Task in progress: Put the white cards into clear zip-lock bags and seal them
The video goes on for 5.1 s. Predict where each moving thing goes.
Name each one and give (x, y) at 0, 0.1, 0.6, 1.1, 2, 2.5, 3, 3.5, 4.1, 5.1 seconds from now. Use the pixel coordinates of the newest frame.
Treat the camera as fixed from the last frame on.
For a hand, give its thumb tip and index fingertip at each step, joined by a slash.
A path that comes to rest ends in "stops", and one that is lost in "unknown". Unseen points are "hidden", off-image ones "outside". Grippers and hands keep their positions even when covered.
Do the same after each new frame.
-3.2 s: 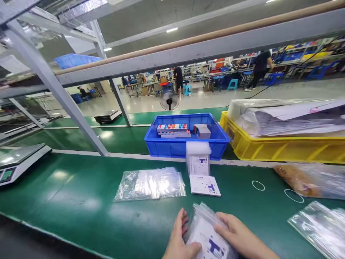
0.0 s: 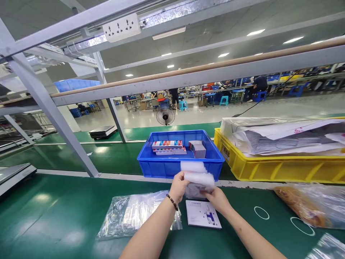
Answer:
stack of white printed cards: (203, 214) (203, 214) (203, 214) (203, 214) (200, 215) (202, 231) (204, 233) (206, 224) (203, 218) (202, 215)
left hand: (194, 178)/(193, 173) (193, 176)/(193, 171) (186, 176)/(182, 164) (191, 175)/(180, 163) (199, 227)/(187, 200) unknown
right hand: (201, 190)/(200, 189) (200, 188)/(198, 186) (200, 188)/(201, 182) (199, 174)/(203, 164) (208, 208)/(209, 196) (211, 220)/(208, 207) (212, 218)/(210, 206) (215, 221)/(210, 208) (216, 221)/(212, 208) (214, 220)/(210, 213)

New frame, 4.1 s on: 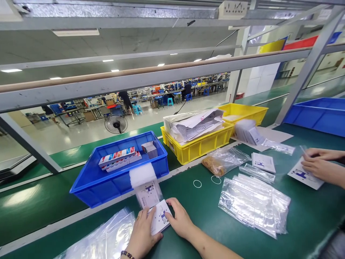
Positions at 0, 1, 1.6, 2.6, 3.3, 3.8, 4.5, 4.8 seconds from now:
clear zip-lock bag: hidden hidden hidden (116, 245) (152, 258) outside outside outside
left hand: (158, 235)/(154, 208) (161, 236)/(154, 206) (163, 238)/(154, 207) (123, 249)/(125, 250) (157, 253)/outside (154, 237)/(157, 256) (155, 248)/outside (148, 238)/(146, 257)
right hand: (168, 213)/(163, 203) (167, 213)/(163, 208) (166, 212)/(164, 208) (167, 209)/(165, 206) (161, 231)/(172, 237) (159, 250)/(152, 253) (159, 241)/(162, 255) (153, 252)/(150, 251)

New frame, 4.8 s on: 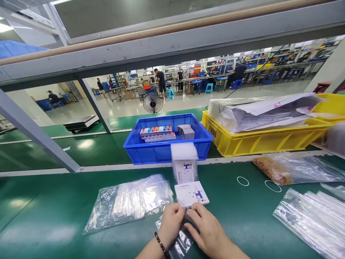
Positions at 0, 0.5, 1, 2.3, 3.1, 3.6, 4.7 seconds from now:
clear zip-lock bag: (178, 236) (196, 238) (203, 244) (200, 246) (202, 244) (201, 246) (200, 239)
white printed card: hidden hidden (193, 191) (201, 253) (203, 251) (202, 252) (201, 246)
left hand: (185, 205)/(182, 218) (190, 223)/(187, 224) (193, 229)/(192, 230) (193, 216)/(189, 220) (192, 212)/(188, 216) (195, 217)/(191, 220) (163, 202)/(161, 202)
right hand: (190, 218)/(187, 217) (205, 226)/(214, 231) (204, 191)/(203, 182) (200, 222)/(197, 214) (198, 214)/(206, 220) (193, 215)/(200, 222) (199, 202)/(202, 211)

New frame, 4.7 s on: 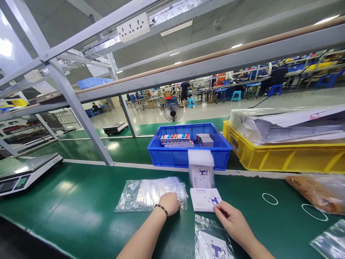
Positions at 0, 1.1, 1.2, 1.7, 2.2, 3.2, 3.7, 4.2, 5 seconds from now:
clear zip-lock bag: (171, 194) (185, 225) (185, 227) (200, 239) (208, 240) (213, 250) (213, 246) (212, 246) (209, 244)
white printed card: hidden hidden hidden hidden hidden (215, 212) (213, 253) (212, 252) (210, 250)
left hand: (179, 201)/(176, 201) (203, 217)/(202, 224) (204, 217)/(203, 226) (205, 220)/(201, 229) (201, 223)/(205, 223) (208, 231)/(208, 235) (209, 224)/(206, 215) (206, 219)/(201, 221) (186, 202)/(184, 188)
right hand: (214, 206)/(217, 216) (204, 218)/(209, 230) (204, 221)/(210, 232) (210, 211)/(211, 223) (207, 218)/(211, 232) (224, 197)/(223, 197) (210, 225)/(219, 235) (206, 220)/(215, 228) (207, 219)/(206, 216)

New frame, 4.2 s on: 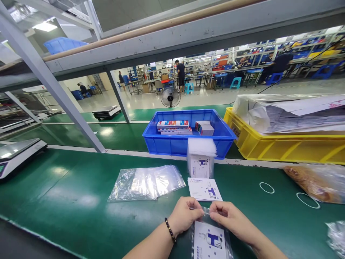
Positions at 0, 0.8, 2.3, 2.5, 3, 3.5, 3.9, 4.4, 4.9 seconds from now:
clear zip-lock bag: hidden hidden (196, 223) (196, 219) (197, 229) (206, 234) (208, 232) stops
white printed card: hidden hidden hidden hidden hidden hidden hidden (208, 188) (216, 195)
left hand: (205, 212)/(200, 213) (184, 192)/(182, 177) (208, 212)/(205, 218) (199, 198)/(199, 212) (204, 212)/(200, 224) (199, 211)/(201, 209) (197, 221)/(194, 226) (204, 230)/(203, 234) (204, 228)/(208, 231)
right hand: (207, 213)/(214, 220) (206, 210)/(205, 207) (207, 210)/(195, 200) (205, 213)/(192, 204) (206, 206)/(212, 222) (208, 216)/(205, 226) (210, 200)/(205, 196) (216, 190)/(224, 183) (227, 188)/(224, 185)

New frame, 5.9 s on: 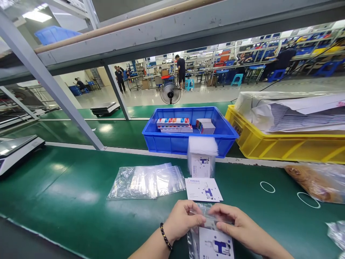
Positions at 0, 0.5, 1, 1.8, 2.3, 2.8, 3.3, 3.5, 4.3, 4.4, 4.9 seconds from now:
clear zip-lock bag: (212, 235) (210, 233) (205, 228) hidden hidden hidden hidden hidden hidden hidden hidden
white printed card: (216, 244) (212, 241) (209, 234) hidden hidden hidden hidden hidden hidden hidden hidden
clear zip-lock bag: hidden hidden (170, 182) (194, 223) (190, 222) (205, 224) (206, 225) (206, 224) (206, 225) (208, 226) (208, 238)
white printed card: hidden hidden hidden hidden hidden hidden hidden hidden (206, 194) (211, 196) (220, 211)
left hand: (211, 220)/(202, 215) (205, 217)/(202, 218) (183, 193)/(184, 195) (201, 215)/(201, 218) (206, 204)/(203, 213) (204, 213)/(199, 222) (197, 217)/(198, 219) (196, 207)/(187, 216) (196, 192)/(194, 203) (199, 198)/(197, 204) (209, 221)/(208, 224)
right hand: (215, 222)/(209, 218) (205, 215)/(215, 224) (208, 206)/(209, 208) (206, 209)/(196, 197) (203, 213)/(196, 209) (211, 203)/(209, 208) (207, 216)/(212, 231) (210, 218)/(216, 230) (216, 193)/(213, 184) (221, 192)/(216, 184) (225, 194)/(224, 194)

